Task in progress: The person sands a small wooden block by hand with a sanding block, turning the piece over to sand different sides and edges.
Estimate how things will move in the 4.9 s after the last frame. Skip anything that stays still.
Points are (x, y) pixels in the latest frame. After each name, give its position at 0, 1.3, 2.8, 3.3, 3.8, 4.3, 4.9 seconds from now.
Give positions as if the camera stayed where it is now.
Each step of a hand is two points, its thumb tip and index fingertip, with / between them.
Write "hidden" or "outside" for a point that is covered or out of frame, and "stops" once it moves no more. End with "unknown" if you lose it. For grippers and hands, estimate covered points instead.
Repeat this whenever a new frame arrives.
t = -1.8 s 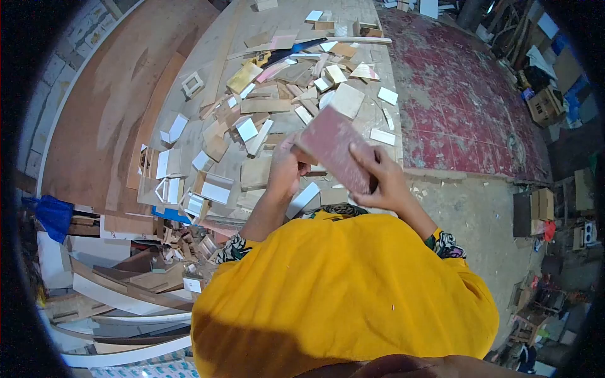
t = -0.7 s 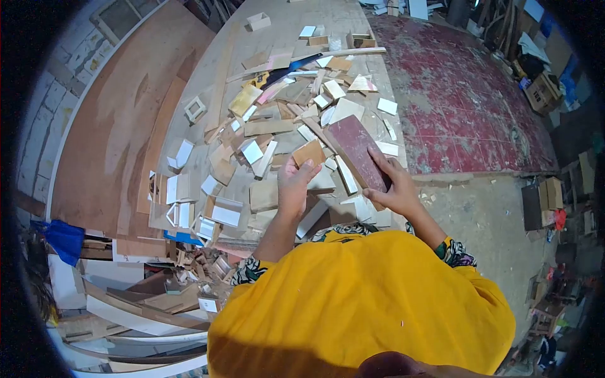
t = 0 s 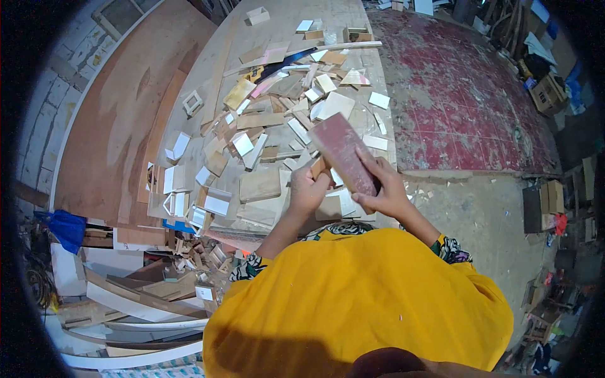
maroon sanding block: (344, 155) (371, 153) (322, 285) (367, 246) (367, 216) (315, 234) (284, 251)
small square wooden block: (319, 167) (338, 182) (327, 324) (318, 273) (353, 237) hidden hidden
left hand: (325, 168)/(328, 160) (351, 183)/(354, 170) (328, 322)/(334, 310) (301, 277)/(319, 242) (343, 233)/(349, 212) (320, 232)/(322, 218) (291, 233)/(290, 221)
right hand: (356, 199)/(360, 149) (380, 185)/(381, 145) (341, 312)/(330, 267) (388, 273)/(369, 228) (388, 252)/(382, 207) (343, 270)/(329, 227) (314, 290)/(299, 245)

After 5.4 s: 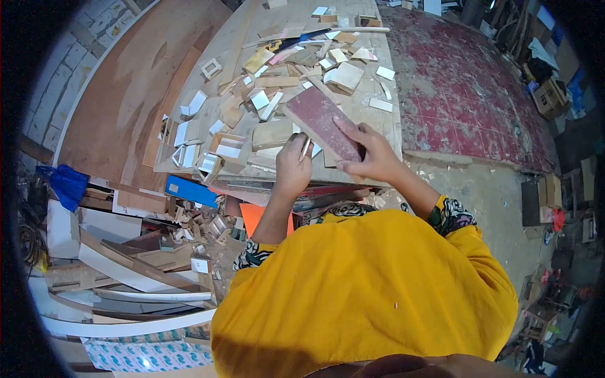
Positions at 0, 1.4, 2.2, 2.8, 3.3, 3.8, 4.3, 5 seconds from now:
maroon sanding block: (324, 127) (370, 135) (348, 143) (343, 148) (341, 152) (343, 128) (336, 133) (359, 131)
small square wooden block: (305, 147) (332, 124) hidden hidden hidden (313, 147) (320, 158) (317, 141)
left hand: (309, 147)/(309, 134) (312, 126)/(320, 114) (338, 150)/(341, 140) (321, 142)/(317, 133) (318, 142)/(314, 130) (330, 143)/(326, 134) (335, 153)/(336, 146) (296, 134)/(320, 122)
right hand: (344, 175)/(335, 127) (378, 168)/(378, 127) (369, 188)/(360, 140) (371, 190)/(357, 145) (370, 195)/(354, 147) (360, 179)/(354, 129) (362, 175)/(351, 128) (373, 168)/(371, 126)

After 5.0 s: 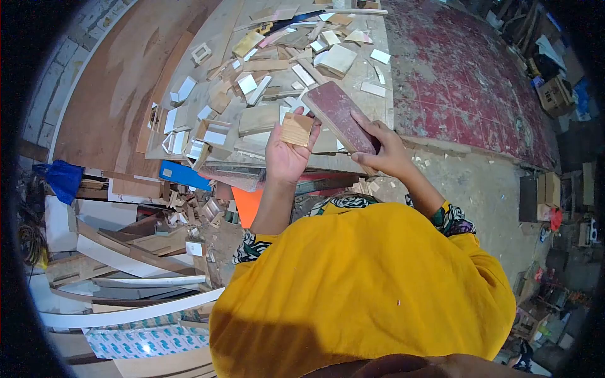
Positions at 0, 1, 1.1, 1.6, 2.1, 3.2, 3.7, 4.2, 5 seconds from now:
maroon sanding block: (341, 119) (320, 108) (308, 123) (324, 99) (329, 113) (347, 120) (323, 134) (351, 108) (342, 128)
small square wooden block: (297, 129) (301, 133) (302, 132) (306, 129) (293, 127) (314, 129) (313, 132) stops
left hand: (275, 122)/(300, 109) (285, 124)/(300, 116) (288, 121)/(301, 111) (291, 118)/(302, 108) (265, 116)/(286, 105) (320, 133)/(325, 120) (317, 145)/(326, 135) (311, 131)/(310, 120) (305, 127)/(304, 113)
right hand: (354, 159)/(355, 114) (337, 153)/(336, 104) (335, 167)/(326, 120) (337, 154)/(333, 105) (347, 161)/(343, 111) (360, 166)/(363, 117) (345, 184)/(340, 132) (358, 141)/(361, 100) (356, 166)/(353, 122)

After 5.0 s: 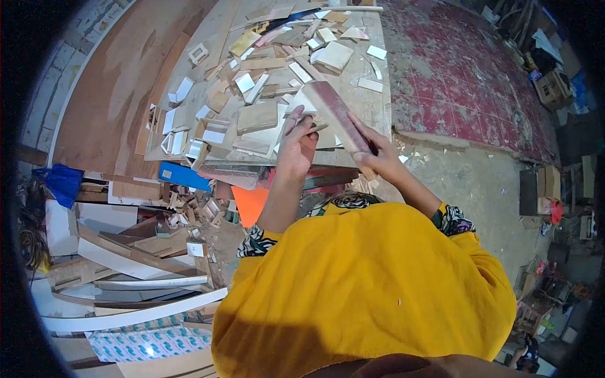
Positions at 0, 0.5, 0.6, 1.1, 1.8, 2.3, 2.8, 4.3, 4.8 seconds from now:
maroon sanding block: (339, 121) (343, 129) (344, 125) (341, 106) (348, 89) (335, 103) (337, 96) (335, 88) (375, 116)
small square wooden block: (314, 129) (306, 122) (309, 123) (321, 127) (314, 116) (324, 131) (326, 131) (307, 128) (296, 143)
left hand: (303, 121)/(302, 108) (305, 125)/(291, 102) (305, 125)/(300, 106) (319, 131)/(321, 115) (310, 121)/(313, 105) (332, 139)/(340, 126) (332, 138)/(341, 128) (298, 125)/(302, 121) (294, 140)/(299, 139)
right hand: (354, 158)/(350, 115) (353, 161)/(352, 122) (353, 161)/(355, 118) (351, 151)/(355, 104) (357, 134)/(363, 86) (351, 151)/(352, 101) (347, 142)/(351, 94) (347, 129)/(351, 86) (371, 139)/(385, 113)

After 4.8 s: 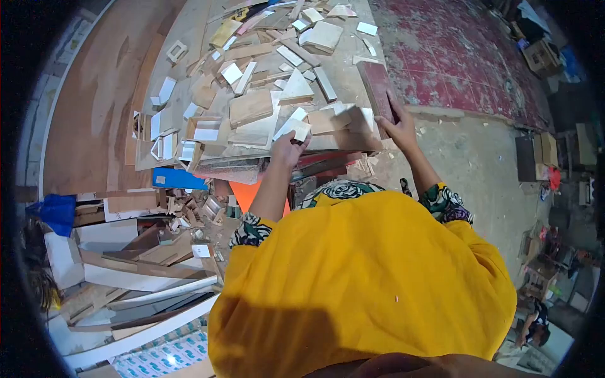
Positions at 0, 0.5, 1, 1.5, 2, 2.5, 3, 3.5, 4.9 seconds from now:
maroon sanding block: (378, 94) (404, 135) (372, 118) (350, 77) (362, 72) (367, 73) (318, 50) (310, 53) (328, 17)
small square wooden block: (296, 130) (319, 118) stops
small thin wooden block: (259, 77) (259, 77) (259, 77) (259, 77) (262, 76) (270, 68) (294, 62) hidden (313, 45)
left hand: (294, 127)/(298, 125) (319, 122)/(316, 119) (320, 123)/(313, 106) (300, 109)/(298, 105) (269, 76)/(253, 78) (273, 71)/(265, 68) (288, 68)/(302, 56) (319, 59)/(319, 53) (324, 38)/(321, 30)
right hand: (376, 119)/(388, 91) (393, 155)/(413, 133) (373, 140)/(383, 116) (357, 86)/(354, 74) (370, 85)/(367, 70) (373, 88)/(375, 73) (331, 81)/(329, 47) (337, 96)/(324, 51) (354, 61)/(342, 14)

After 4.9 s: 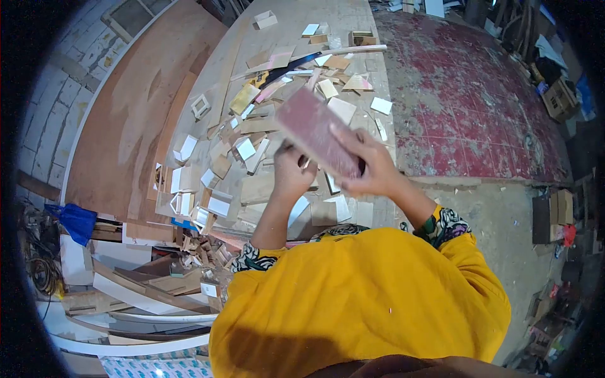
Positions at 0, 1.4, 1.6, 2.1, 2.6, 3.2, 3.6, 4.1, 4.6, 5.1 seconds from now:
maroon sanding block: (318, 133) (363, 137) (359, 149) (348, 155) (353, 155) (346, 138) (327, 142) (343, 138) (337, 160) (333, 166)
small thin wooden block: (304, 162) (300, 139) (299, 135) (332, 167) (328, 162) (329, 164) (322, 160) (313, 155) hidden hidden
left hand: (317, 152)/(315, 141) (276, 127)/(312, 124) (286, 126)/(308, 110) (317, 148)/(337, 145) (326, 170)/(333, 159) (339, 164)/(334, 154) (329, 154)/(329, 145) (323, 153)/(318, 142) (320, 158)/(319, 149) (317, 162)/(316, 153)
right hand: (341, 185)/(333, 129) (371, 169)/(374, 127) (372, 183)/(373, 140) (358, 193)/(360, 150) (364, 192)/(363, 148) (356, 183)/(359, 132) (349, 193)/(346, 139) (359, 183)/(357, 133) (362, 205)/(351, 156) (361, 206)/(353, 156)

